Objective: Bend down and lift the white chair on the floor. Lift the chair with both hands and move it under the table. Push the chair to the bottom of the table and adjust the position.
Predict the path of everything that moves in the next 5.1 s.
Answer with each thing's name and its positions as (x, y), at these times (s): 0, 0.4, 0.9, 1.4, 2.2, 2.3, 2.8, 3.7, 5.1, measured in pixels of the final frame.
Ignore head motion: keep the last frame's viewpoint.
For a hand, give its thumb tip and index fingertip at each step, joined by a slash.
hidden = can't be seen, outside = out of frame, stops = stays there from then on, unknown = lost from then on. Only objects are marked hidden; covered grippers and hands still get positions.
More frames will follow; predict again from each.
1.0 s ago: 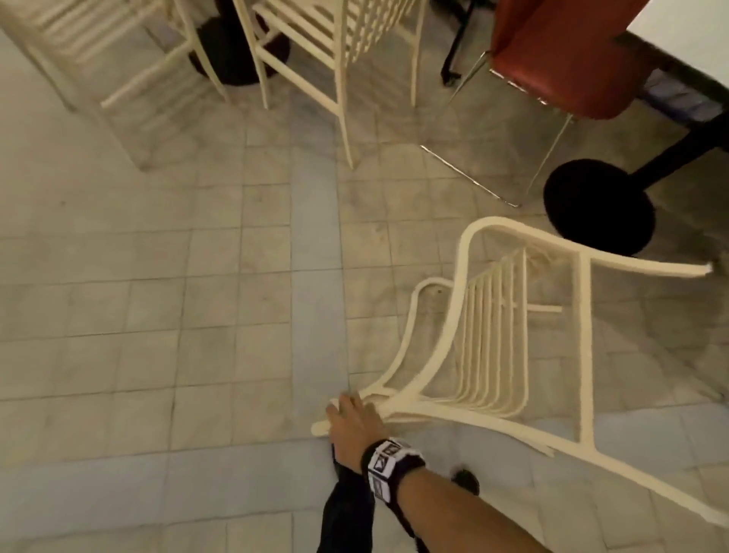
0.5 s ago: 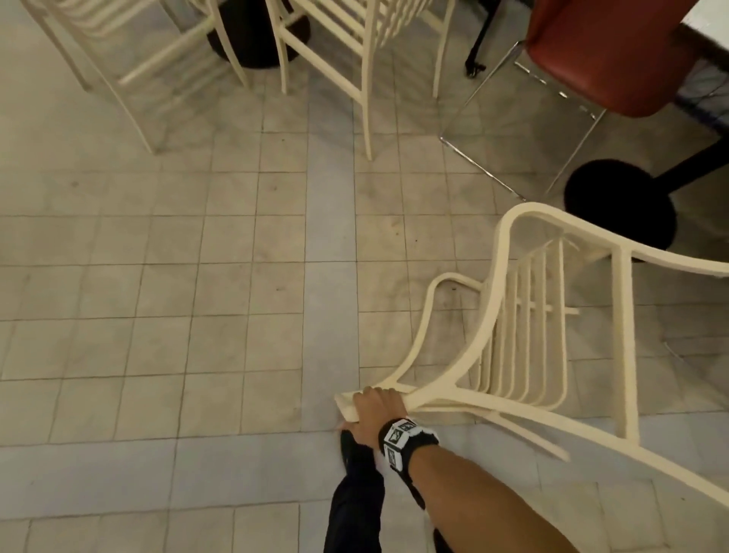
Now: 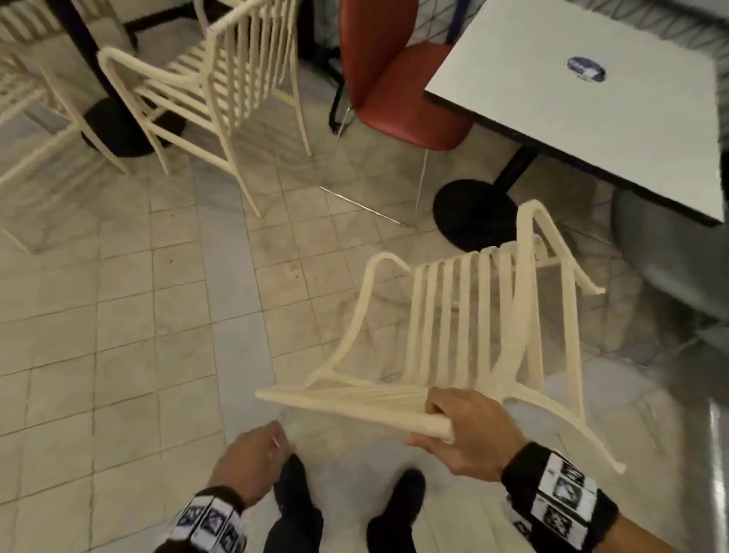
white slatted armchair: hidden (598, 385) (619, 394) (576, 382) (562, 362) (565, 347) (560, 254) (556, 193) (552, 204)

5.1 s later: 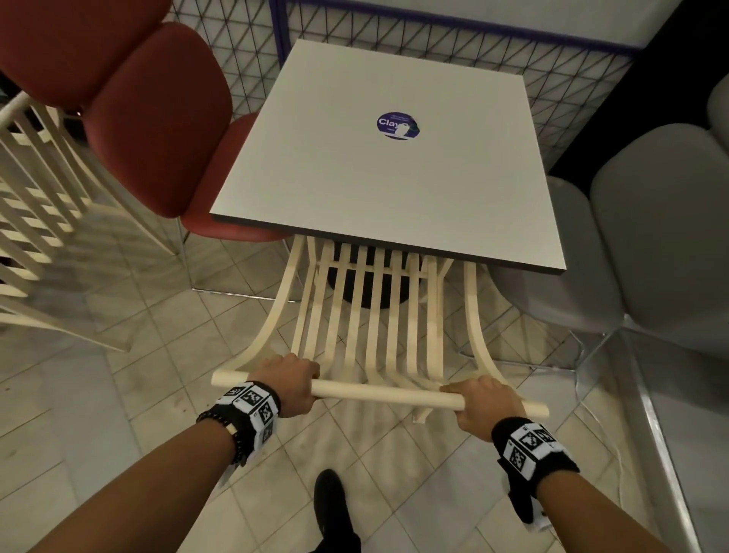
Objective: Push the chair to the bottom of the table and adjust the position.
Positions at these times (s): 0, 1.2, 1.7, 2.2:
white slatted armchair: (370, 333) (372, 306) stops
left hand: (316, 395)/(315, 380) (308, 356)/(312, 345) (310, 351)/(314, 342) (315, 351)/(306, 342)
right hand: (457, 409)/(439, 391) (446, 372)/(432, 360) (448, 372)/(433, 359) (444, 373)/(440, 364)

